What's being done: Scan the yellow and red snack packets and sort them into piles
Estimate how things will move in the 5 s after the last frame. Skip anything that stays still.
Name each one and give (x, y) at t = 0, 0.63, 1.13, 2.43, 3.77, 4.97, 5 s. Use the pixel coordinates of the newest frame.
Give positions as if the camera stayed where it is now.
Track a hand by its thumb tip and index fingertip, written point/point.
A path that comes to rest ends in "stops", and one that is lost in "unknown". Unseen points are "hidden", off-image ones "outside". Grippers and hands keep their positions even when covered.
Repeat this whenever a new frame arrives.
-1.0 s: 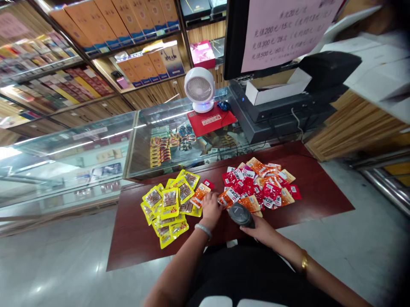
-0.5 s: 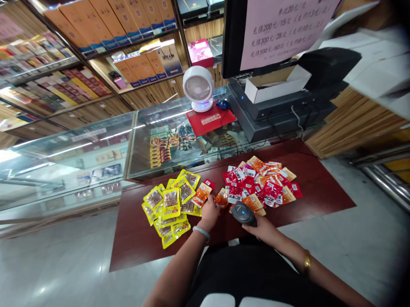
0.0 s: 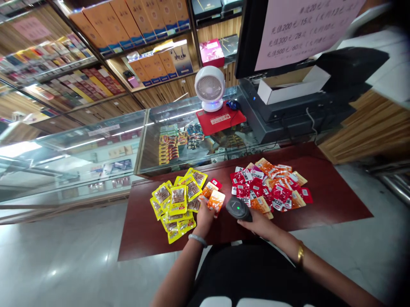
handheld barcode scanner: (238, 209) (255, 213) (243, 202) (251, 200) (254, 204) stops
orange snack packet: (216, 201) (206, 199) (206, 199) hidden hidden hidden hidden
red snack packet: hidden hidden (226, 197) (204, 194) stops
red snack packet: hidden hidden hidden (234, 180) (212, 175) stops
red snack packet: hidden hidden hidden (241, 173) (241, 174) (204, 181) (204, 181)
left hand: (214, 208)/(207, 202) (243, 200)/(235, 195) (229, 205)/(223, 202) (230, 180)/(229, 182) (236, 173)/(234, 174) (242, 187)/(238, 185) (243, 188)/(239, 186)
right hand: (238, 222)/(236, 211) (254, 225)/(252, 214) (241, 213)/(240, 206) (249, 208)/(247, 202) (252, 214)/(250, 205) stops

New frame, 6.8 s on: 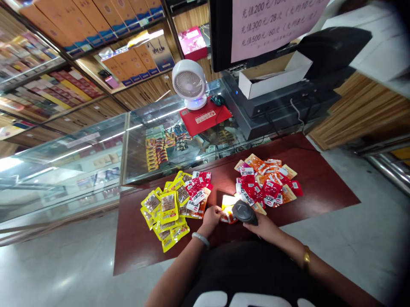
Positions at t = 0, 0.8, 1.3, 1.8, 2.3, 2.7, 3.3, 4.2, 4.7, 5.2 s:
handheld barcode scanner: (244, 212) (239, 211) (249, 217) (236, 216) (247, 209) (260, 208) (260, 205) (260, 200) (251, 201) (243, 204)
orange snack packet: hidden (225, 215) (226, 207) (208, 207) (194, 203) stops
red snack packet: hidden hidden hidden hidden hidden (243, 192) (225, 200) (197, 200) stops
red snack packet: hidden hidden hidden hidden (247, 176) (247, 176) (247, 176) (246, 175) (233, 182) (198, 180)
right hand: (244, 225)/(241, 215) (239, 223)/(235, 212) (249, 227)/(245, 216) (238, 229)/(235, 219) (246, 220)/(244, 210) (258, 217)/(256, 209) unknown

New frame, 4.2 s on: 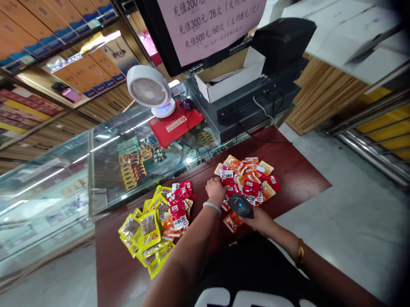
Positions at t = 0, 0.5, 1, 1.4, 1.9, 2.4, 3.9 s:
handheld barcode scanner: (240, 206) (232, 208) (224, 212) (238, 209) (230, 202) (229, 208) (229, 197)
red snack packet: (227, 179) (215, 189) (178, 193) (173, 188) stops
red snack packet: hidden hidden hidden (226, 193) (214, 198) (184, 204) (178, 215)
left hand: (228, 186)/(219, 181) (214, 192)/(209, 195) (185, 200)/(177, 198) (222, 200)/(217, 194) (214, 207)/(206, 202) (199, 205)/(191, 197) (213, 203)/(210, 203)
right hand: (238, 217)/(237, 208) (232, 220)/(230, 212) (225, 225)/(224, 215) (236, 220)/(235, 210) (231, 215)/(228, 207) (231, 222)/(226, 211) (229, 210)/(226, 203)

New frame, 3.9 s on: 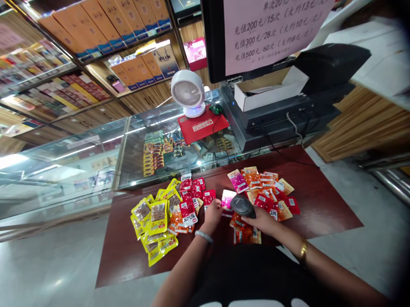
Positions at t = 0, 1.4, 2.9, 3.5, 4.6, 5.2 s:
handheld barcode scanner: (242, 206) (249, 200) (244, 219) (257, 217) (254, 231) (260, 226)
magenta snack packet: (228, 201) (206, 199) hidden hidden hidden hidden
magenta snack packet: (238, 181) (233, 192) (204, 200) stops
orange snack packet: hidden hidden (226, 211) (210, 216) stops
orange snack packet: hidden (251, 237) (251, 237) (249, 233) hidden (216, 228)
red snack packet: hidden hidden hidden hidden (251, 213) (235, 211)
left hand: (223, 208)/(220, 207) (229, 199)/(224, 194) (225, 219)/(218, 212) (240, 234)/(239, 225) (239, 217)/(238, 205) (224, 206)/(227, 200)
right hand: (241, 218)/(238, 211) (247, 210)/(245, 203) (244, 232)/(240, 222) (256, 230)/(252, 218) (256, 248)/(249, 231) (261, 241)/(256, 227)

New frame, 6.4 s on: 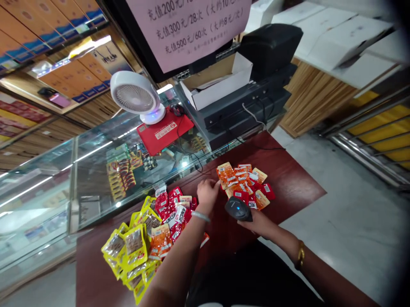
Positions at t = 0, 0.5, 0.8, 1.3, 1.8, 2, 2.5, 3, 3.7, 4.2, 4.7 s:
handheld barcode scanner: (238, 209) (241, 200) (230, 199) (234, 202) (244, 201) (241, 203) (234, 209) (251, 213) (239, 229) (238, 232) (240, 232)
orange snack packet: (225, 175) (222, 183) (217, 191) (186, 202) (173, 196) stops
orange snack packet: hidden (225, 174) (225, 174) (225, 174) (228, 173) (222, 182) (199, 194) (188, 204) stops
orange snack packet: hidden hidden hidden hidden hidden hidden hidden (233, 207) (191, 230) hidden hidden
red snack packet: hidden hidden hidden hidden hidden hidden hidden hidden (218, 218) (210, 201) (210, 201)
left hand: (219, 182)/(214, 184) (223, 193)/(220, 188) (218, 201)/(215, 199) (187, 202)/(179, 194) (228, 180)/(218, 177) (219, 184)/(216, 184) (195, 196)/(193, 196) (231, 218)/(224, 206) (216, 211)/(219, 213) (187, 214)/(185, 208) (228, 214)/(228, 208)
right hand: (238, 222)/(236, 212) (239, 211)/(237, 203) (228, 211)/(226, 202) (232, 214)/(231, 205) (241, 212)/(240, 205) (239, 215)/(238, 207) (233, 222)/(231, 211) (249, 226)/(248, 220) (240, 246)/(234, 231) (241, 251)/(235, 234) unknown

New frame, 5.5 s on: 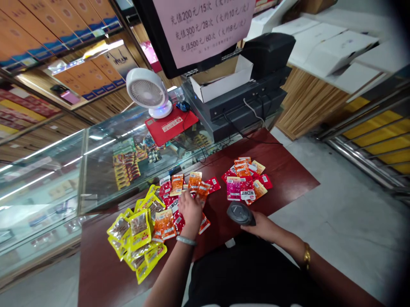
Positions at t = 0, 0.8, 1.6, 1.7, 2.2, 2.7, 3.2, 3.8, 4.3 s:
handheld barcode scanner: (240, 214) (245, 200) (242, 199) (243, 200) (239, 198) (242, 200) (241, 198) (240, 196) (243, 208)
magenta snack packet: (233, 188) (229, 187) (199, 191) (199, 191) (199, 191) hidden hidden hidden hidden
red snack packet: hidden (230, 176) (229, 176) (230, 175) (220, 180) (202, 179) (200, 185) hidden hidden
orange snack packet: hidden hidden hidden hidden (236, 172) (236, 172) (235, 173) (216, 186) (202, 179)
left hand: (198, 195)/(195, 190) (227, 198)/(220, 192) (227, 179)/(222, 172) (230, 177)/(224, 172) (219, 185)/(215, 182) (212, 182)/(205, 173) (235, 174)/(229, 170) (211, 183)/(207, 181) (216, 188)/(213, 180)
right hand: (241, 227)/(237, 215) (244, 211)/(242, 203) (241, 210)/(240, 201) (242, 209)/(241, 202) (238, 209)/(237, 202) (242, 211)/(239, 203) unknown

